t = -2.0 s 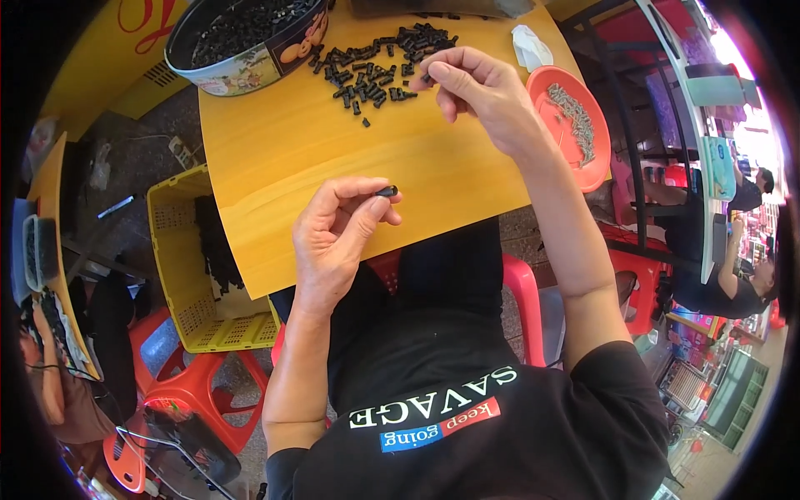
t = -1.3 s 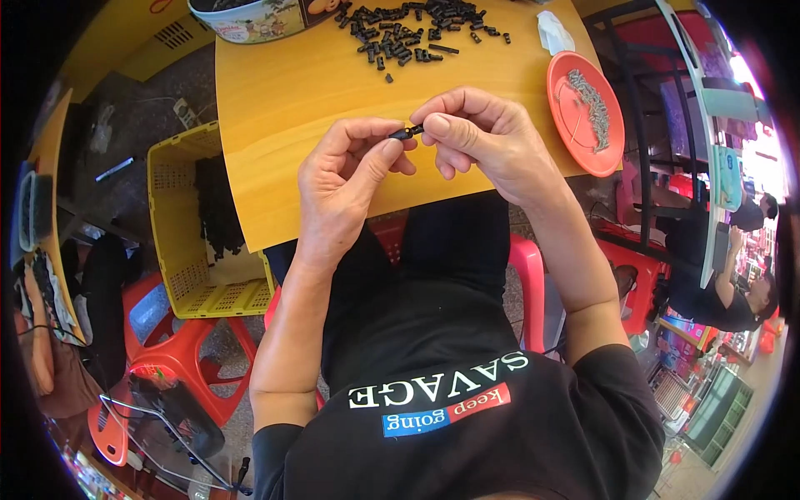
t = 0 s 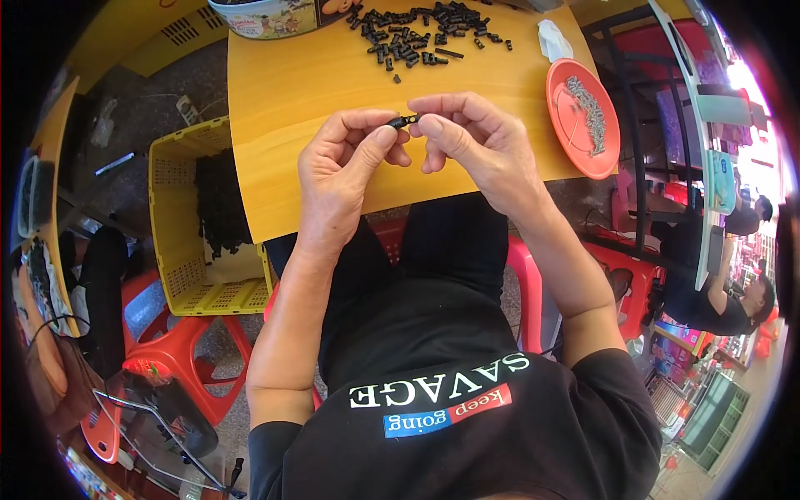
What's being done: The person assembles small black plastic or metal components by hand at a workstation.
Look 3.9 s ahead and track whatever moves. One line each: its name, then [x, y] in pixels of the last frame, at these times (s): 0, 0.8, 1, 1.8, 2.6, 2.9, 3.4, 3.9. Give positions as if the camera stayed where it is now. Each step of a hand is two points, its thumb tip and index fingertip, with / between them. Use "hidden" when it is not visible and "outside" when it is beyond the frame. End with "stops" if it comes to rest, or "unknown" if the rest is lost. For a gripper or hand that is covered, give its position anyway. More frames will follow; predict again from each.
black plastic cylindrical housing: [396, 122] [402, 127] [412, 131] [446, 148] [425, 160] [201, 174] hidden hidden
small black plastic plunger: [412, 119] [417, 123] [427, 127] [461, 145] hidden hidden hidden hidden
left hand: [389, 128]/[391, 118] [393, 135]/[399, 121] [401, 140]/[409, 123] [444, 165]/[449, 142] [414, 174]/[421, 152] [201, 187]/[193, 167] [212, 191]/[199, 167] [463, 112]/[473, 84]
right hand: [429, 123]/[413, 109] [444, 123]/[420, 122] [448, 131]/[408, 149] [476, 139]/[455, 168] [462, 153]/[437, 175] [493, 48]/[488, 41] [490, 34]/[491, 26] [518, 101]/[493, 86]

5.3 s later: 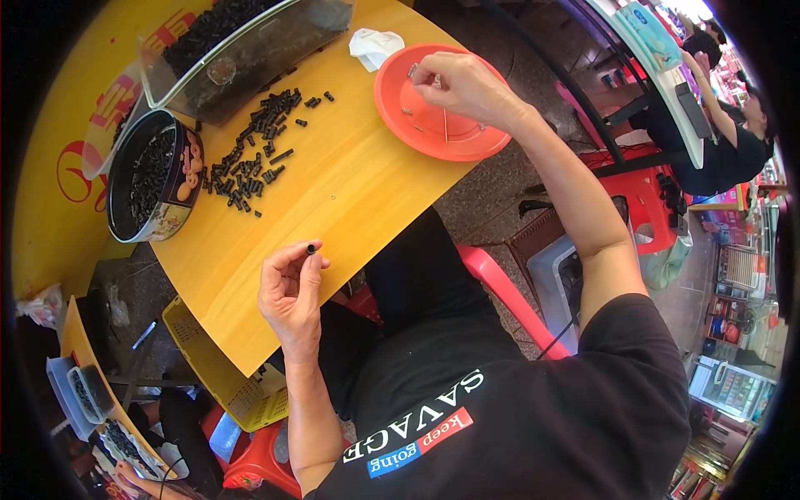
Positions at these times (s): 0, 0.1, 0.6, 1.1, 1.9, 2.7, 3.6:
small black plastic plunger: [301, 122] [301, 122] [301, 122] [301, 122] [301, 122] [295, 230] [298, 241]
tiny metal spring: hidden [417, 78] [364, 158] [307, 243] [312, 248] [298, 240] hidden
right hand: [420, 87]/[421, 78] [427, 80]/[429, 80] [376, 155]/[365, 153] [313, 241]/[311, 236] [315, 107]/[320, 97] [300, 233]/[300, 224] [297, 241]/[302, 235]

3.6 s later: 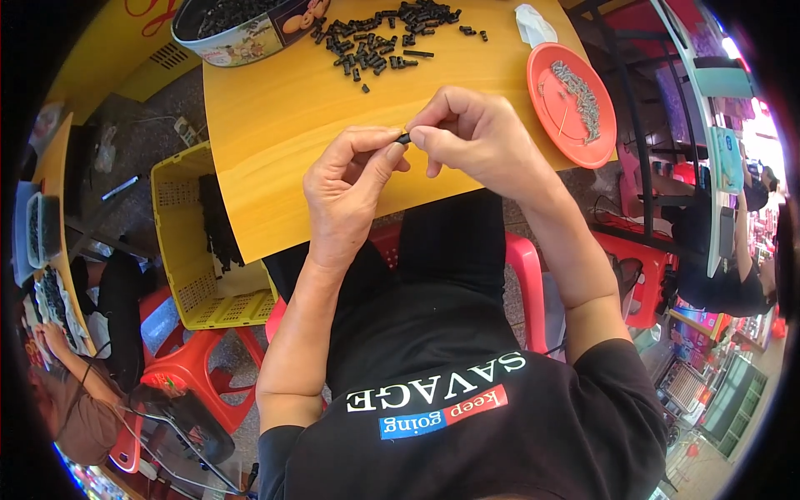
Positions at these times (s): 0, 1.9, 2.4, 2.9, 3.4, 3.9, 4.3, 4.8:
black plastic cylindrical housing: [402, 140] [424, 163] [435, 188] [432, 195] [198, 195] hidden hidden hidden
small black plastic plunger: [409, 135] [440, 167] [450, 188] hidden hidden hidden hidden hidden
left hand: [399, 151]/[399, 138] [421, 175]/[424, 155] [429, 193]/[434, 172] [433, 198]/[438, 179] [201, 207]/[190, 197] [194, 234]/[180, 223] [237, 197]/[229, 173] [371, 166]/[373, 144]
right hand: [415, 133]/[418, 133] [454, 164]/[416, 170] [460, 181]/[437, 179] [444, 183]/[435, 184] [446, 47]/[439, 40] [442, 27]/[440, 18] [448, 34]/[441, 29] [452, 32]/[451, 25]

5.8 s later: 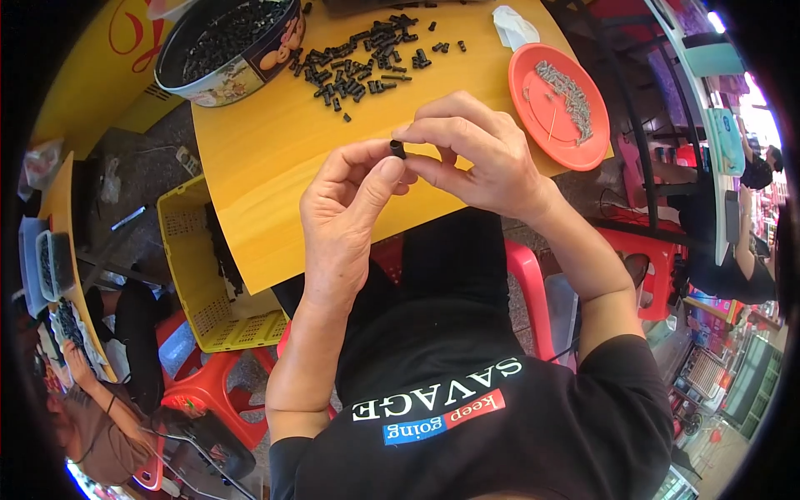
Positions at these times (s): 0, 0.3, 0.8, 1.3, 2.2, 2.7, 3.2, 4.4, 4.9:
black plastic cylindrical housing: [398, 149] [414, 159] [379, 170] [377, 174] [384, 173] stops
left hand: [392, 163]/[394, 146] [411, 176]/[405, 156] [374, 181]/[369, 164] [371, 184]/[368, 167] unknown
right hand: [413, 159]/[407, 133] [427, 174]/[428, 151] [571, 103]/[573, 96] [552, 97]/[553, 91] [530, 85]/[533, 77] [485, 101]/[483, 95] [407, 171]/[407, 166] [389, 114]/[392, 105] [401, 125]/[393, 108]

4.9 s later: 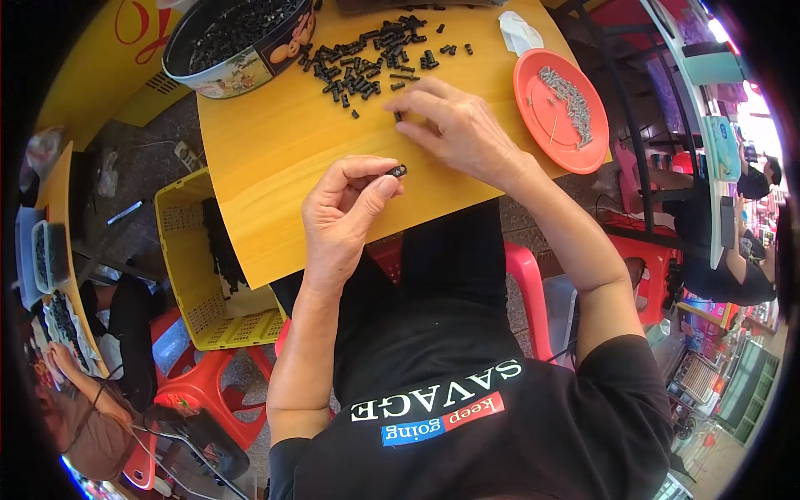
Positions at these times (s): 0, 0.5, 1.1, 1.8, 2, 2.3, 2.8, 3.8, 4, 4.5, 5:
black plastic cylindrical housing: [396, 171] [392, 168] [388, 164] [393, 172] [386, 161] [382, 160] [389, 165] [411, 184] [422, 199] [399, 226] [217, 212]
small black plastic plunger: [399, 115] [394, 119] [398, 161] [400, 168] [393, 158] [397, 154] [396, 161] [424, 183] [436, 200] hidden hidden
right hand: [407, 123]/[400, 106] [399, 126]/[409, 111] [410, 158]/[403, 152] [409, 160]/[412, 166] [400, 150]/[399, 157] [412, 146]/[414, 139] [401, 160]/[419, 152] [435, 164]/[402, 182] [448, 189]/[413, 199] [408, 217]/[402, 219] [435, 50]/[438, 54]

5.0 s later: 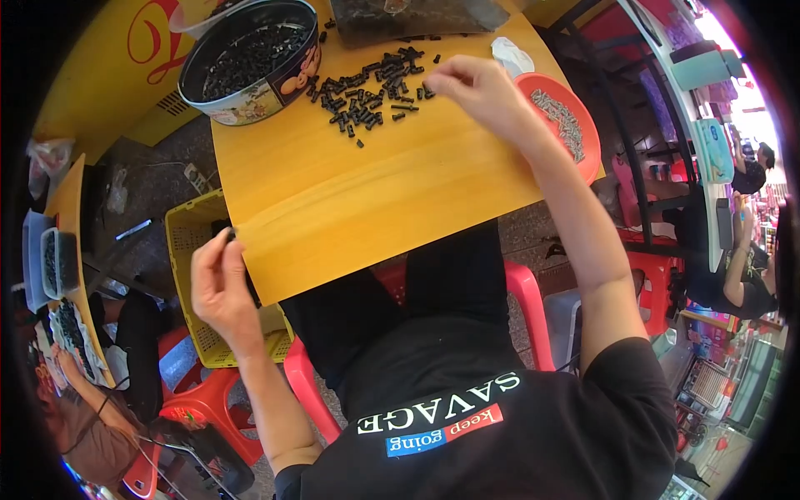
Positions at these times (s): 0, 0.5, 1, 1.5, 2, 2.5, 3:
black plastic cylindrical housing: hidden hidden [426, 165] [409, 192] [414, 198] [409, 199] [406, 201]
left hand: [232, 245]/[227, 232] [215, 266]/[201, 250] [398, 194]/[391, 161] [408, 202]/[405, 185] [411, 209]/[410, 199] [406, 208]/[406, 200] [405, 209]/[403, 199]
right hand: [429, 81]/[433, 84] [422, 76]/[438, 74] [440, 149]/[423, 159] [422, 192]/[423, 182] [488, 156]/[493, 148] [540, 131]/[542, 124] [538, 132]/[539, 126]

